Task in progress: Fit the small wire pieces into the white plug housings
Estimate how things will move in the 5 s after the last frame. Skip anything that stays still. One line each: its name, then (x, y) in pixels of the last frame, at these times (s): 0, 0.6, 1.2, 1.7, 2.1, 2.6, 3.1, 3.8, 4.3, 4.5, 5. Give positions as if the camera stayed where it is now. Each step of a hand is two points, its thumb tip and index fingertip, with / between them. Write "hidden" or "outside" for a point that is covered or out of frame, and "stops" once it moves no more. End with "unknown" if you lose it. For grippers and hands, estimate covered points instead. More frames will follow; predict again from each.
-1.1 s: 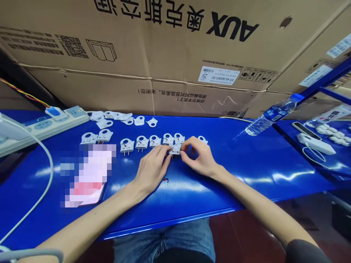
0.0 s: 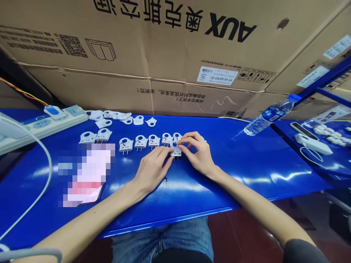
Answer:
white plug housing: (176, 150) (176, 152) (173, 148) (173, 147) (176, 143) (190, 138) stops
white plug housing: (201, 139) (201, 139) (201, 139) (201, 139) (201, 139) (201, 139) (202, 142) (186, 164) (187, 163) (186, 164) (171, 141)
left hand: (172, 156)/(174, 153) (173, 157)/(175, 153) (170, 153)/(171, 150) (169, 153)/(170, 144) (170, 152)/(170, 144) (171, 154)/(172, 152) (170, 157)/(173, 160) (179, 169)/(180, 167) (183, 169)/(184, 163) (181, 167)/(184, 165) (167, 145)/(170, 142)
right hand: (180, 144)/(177, 145) (176, 148)/(176, 149) (178, 150)/(177, 148) (177, 152)/(174, 150) (181, 147)/(178, 144) (193, 141)/(191, 140) (201, 146)/(198, 142) (186, 166)/(183, 163) (185, 147)/(183, 150) (188, 147)/(185, 149) (170, 177)/(166, 174)

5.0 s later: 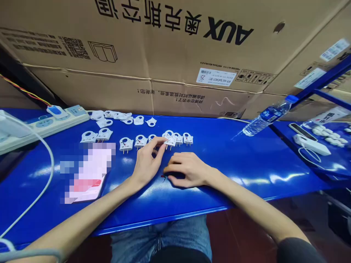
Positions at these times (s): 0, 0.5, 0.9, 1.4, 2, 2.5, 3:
white plug housing: (169, 140) (169, 140) (172, 145) (174, 150) (177, 146) (178, 147) (200, 136)
left hand: (167, 144)/(169, 141) (166, 145)/(168, 142) (168, 149)/(171, 146) (171, 152)/(176, 149) (171, 152)/(174, 149) (173, 154)/(175, 151) (171, 156)/(174, 151)
right hand: (168, 176)/(165, 173) (167, 176)/(164, 176) (178, 147)/(178, 148) (176, 148)/(177, 149) (176, 150)/(176, 139) (177, 154)/(173, 136) (202, 141)/(195, 128)

